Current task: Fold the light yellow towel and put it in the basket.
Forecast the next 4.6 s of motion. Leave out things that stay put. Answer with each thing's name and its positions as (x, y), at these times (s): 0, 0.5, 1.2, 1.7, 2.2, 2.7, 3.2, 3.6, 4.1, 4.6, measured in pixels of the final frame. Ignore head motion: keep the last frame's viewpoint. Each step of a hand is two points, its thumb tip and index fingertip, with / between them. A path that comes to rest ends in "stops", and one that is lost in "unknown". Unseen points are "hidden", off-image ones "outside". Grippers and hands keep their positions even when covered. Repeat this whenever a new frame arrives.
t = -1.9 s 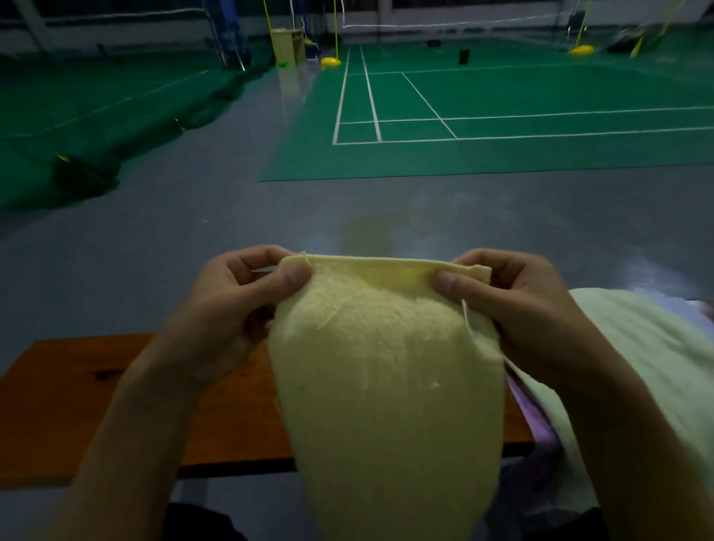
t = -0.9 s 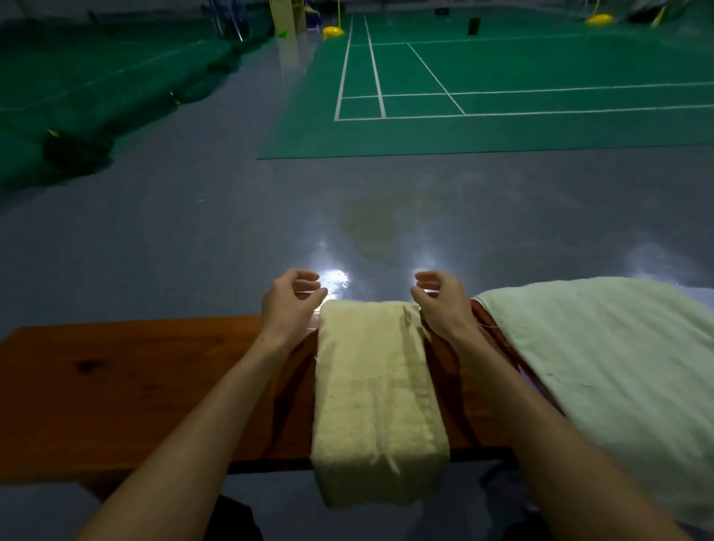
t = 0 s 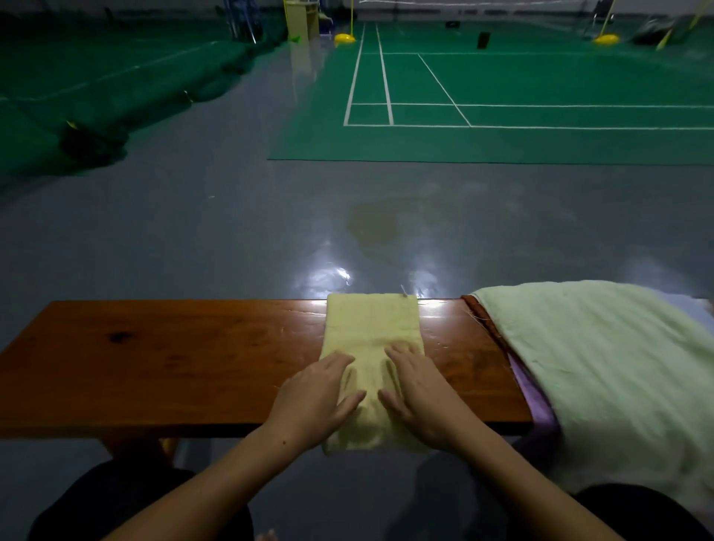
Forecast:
light yellow towel: (373, 366) (369, 346) (374, 355) (375, 353) (374, 335) (375, 353) (375, 350) (381, 338) (372, 335) (365, 329)
left hand: (366, 387)/(356, 353) (370, 367)/(354, 329) (348, 368)/(334, 329) (344, 401)/(338, 379) (336, 366)/(336, 355) (333, 371)/(337, 356) (335, 321)/(340, 337) (336, 299)/(338, 301) (326, 292)/(324, 296) (369, 341)/(361, 306)
right hand: (379, 387)/(388, 347) (371, 371)/(377, 335) (410, 370)/(418, 341) (409, 399)/(409, 374) (409, 371)/(411, 362) (410, 370)/(413, 366) (410, 364)/(404, 337) (419, 301)/(416, 303) (411, 298)/(414, 293) (370, 343)/(368, 309)

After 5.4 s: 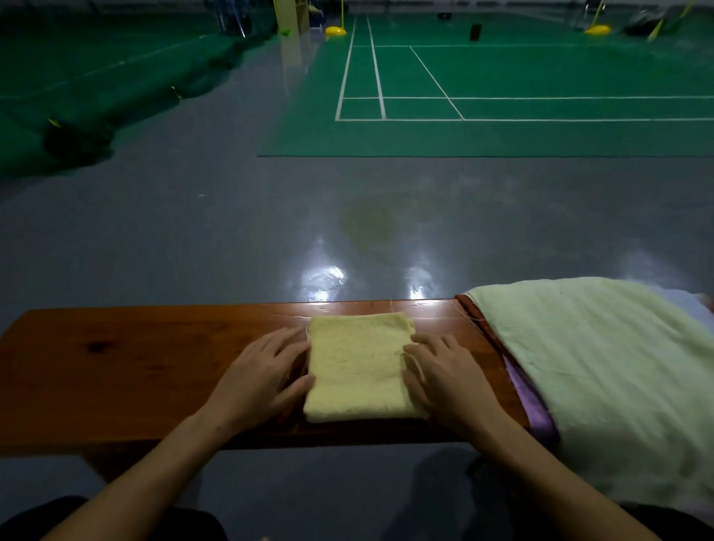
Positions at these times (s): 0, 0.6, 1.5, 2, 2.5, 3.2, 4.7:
light yellow towel: (360, 366) (364, 355) (356, 371) (351, 377) (348, 375) (347, 386) (284, 324)
left hand: (314, 376)/(313, 339) (319, 410)/(332, 375) (312, 352)/(307, 354) (318, 347)/(306, 331) (343, 378)/(325, 334) (336, 344)/(307, 331) (256, 288)/(239, 283)
right hand: (403, 370)/(404, 356) (403, 402)/(393, 364) (399, 351)/(411, 360) (386, 348)/(401, 330) (360, 378)/(368, 338) (354, 378)/(387, 386) (316, 349)/(325, 317)

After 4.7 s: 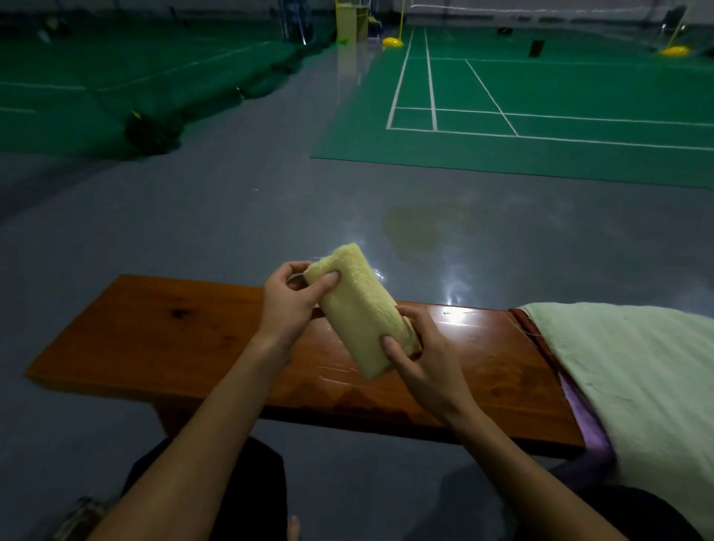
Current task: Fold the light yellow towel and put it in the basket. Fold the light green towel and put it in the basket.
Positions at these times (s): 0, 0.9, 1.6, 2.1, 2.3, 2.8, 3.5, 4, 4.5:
light yellow towel: (361, 310) outside outside outside outside outside hidden hidden hidden
light green towel: (636, 396) (636, 396) (636, 396) (636, 396) (636, 396) (636, 396) (636, 396) (636, 396) (711, 423)
left hand: (335, 276)/(319, 269) outside outside outside outside outside (280, 315)/(280, 322) (529, 348)/(529, 354) (598, 372)/(580, 381)
right hand: (384, 337)/(393, 310) outside outside outside outside outside (345, 358)/(344, 353) (598, 368)/(596, 366) (620, 381)/(636, 386)

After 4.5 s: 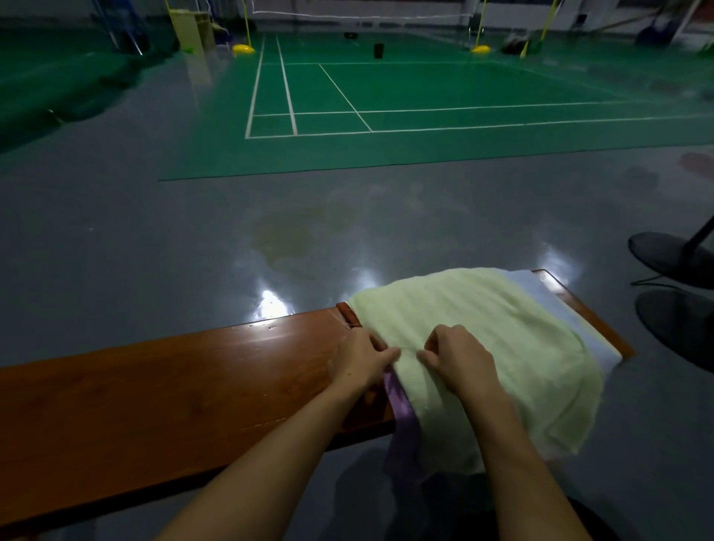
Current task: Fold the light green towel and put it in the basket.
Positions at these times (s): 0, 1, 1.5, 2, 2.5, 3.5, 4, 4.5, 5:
light green towel: (496, 357) (436, 357) (247, 408) (245, 407) (240, 407) (220, 411) (209, 397) (188, 410) (214, 448)
left hand: (400, 346)/(387, 359) (326, 307)/(323, 289) (153, 382)/(163, 359) (137, 378)/(148, 360) (137, 376)/(143, 366) (95, 361)/(89, 346) (47, 304)/(44, 304) outside (59, 344)/(55, 348)
right hand: (417, 349)/(430, 349) (361, 336)/(365, 337) (296, 395)/(299, 361) (321, 348)/(323, 355) (327, 350)/(316, 334) (318, 330)/(322, 304) (320, 280)/(324, 274) (308, 294)/(313, 302) (314, 300)/(324, 308)

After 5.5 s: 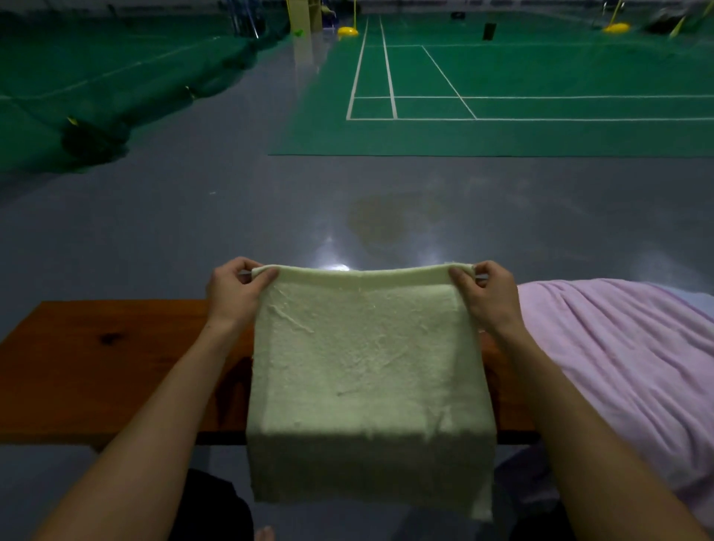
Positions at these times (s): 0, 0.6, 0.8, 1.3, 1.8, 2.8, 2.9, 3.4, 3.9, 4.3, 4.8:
light green towel: (369, 382) (364, 374) (364, 374) (364, 374) (364, 374) (354, 375) (352, 376) (355, 386) (344, 380) (333, 376) (339, 369)
left hand: (275, 269)/(265, 275) (281, 271)/(268, 265) (298, 300)/(289, 291) (341, 374)/(310, 326) (330, 373)/(307, 333) (435, 364)/(452, 343) (436, 359)/(443, 350) (407, 326)/(407, 326) (367, 297)/(368, 299) (356, 286)/(358, 293) (341, 300)/(327, 294)
right hand: (451, 268)/(463, 277) (438, 275)/(452, 269) (423, 306)/(427, 299) (369, 376)/(375, 339) (464, 378)/(476, 367) (440, 359)/(449, 349) (440, 367)/(450, 351) (438, 417)/(438, 401) (425, 345)/(423, 339) (392, 318)/(391, 313) (428, 308)/(426, 300)

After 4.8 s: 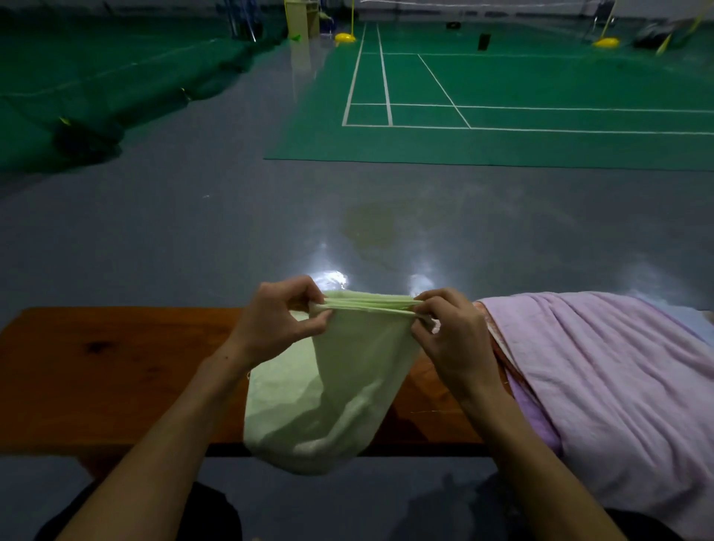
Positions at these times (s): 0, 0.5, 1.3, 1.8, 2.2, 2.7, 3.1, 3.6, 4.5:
light green towel: (329, 382) (350, 355) (384, 397) (369, 399) (366, 391) (364, 388) (355, 377) (355, 370) (360, 369)
left hand: (332, 313)/(318, 307) (320, 266)/(319, 246) (323, 282)/(322, 286) (328, 293)/(324, 293) (328, 284)/(316, 284) (348, 371)/(343, 359) (355, 394)/(347, 353) (350, 385)/(336, 337) (325, 421)/(323, 382)
right hand: (418, 321)/(417, 314) (432, 282)/(434, 284) (439, 284)/(436, 289) (408, 292)/(413, 298) (403, 292)/(404, 285) (379, 378)/(379, 356) (355, 400)/(363, 358) (363, 385)/(375, 341) (393, 422)/(397, 394)

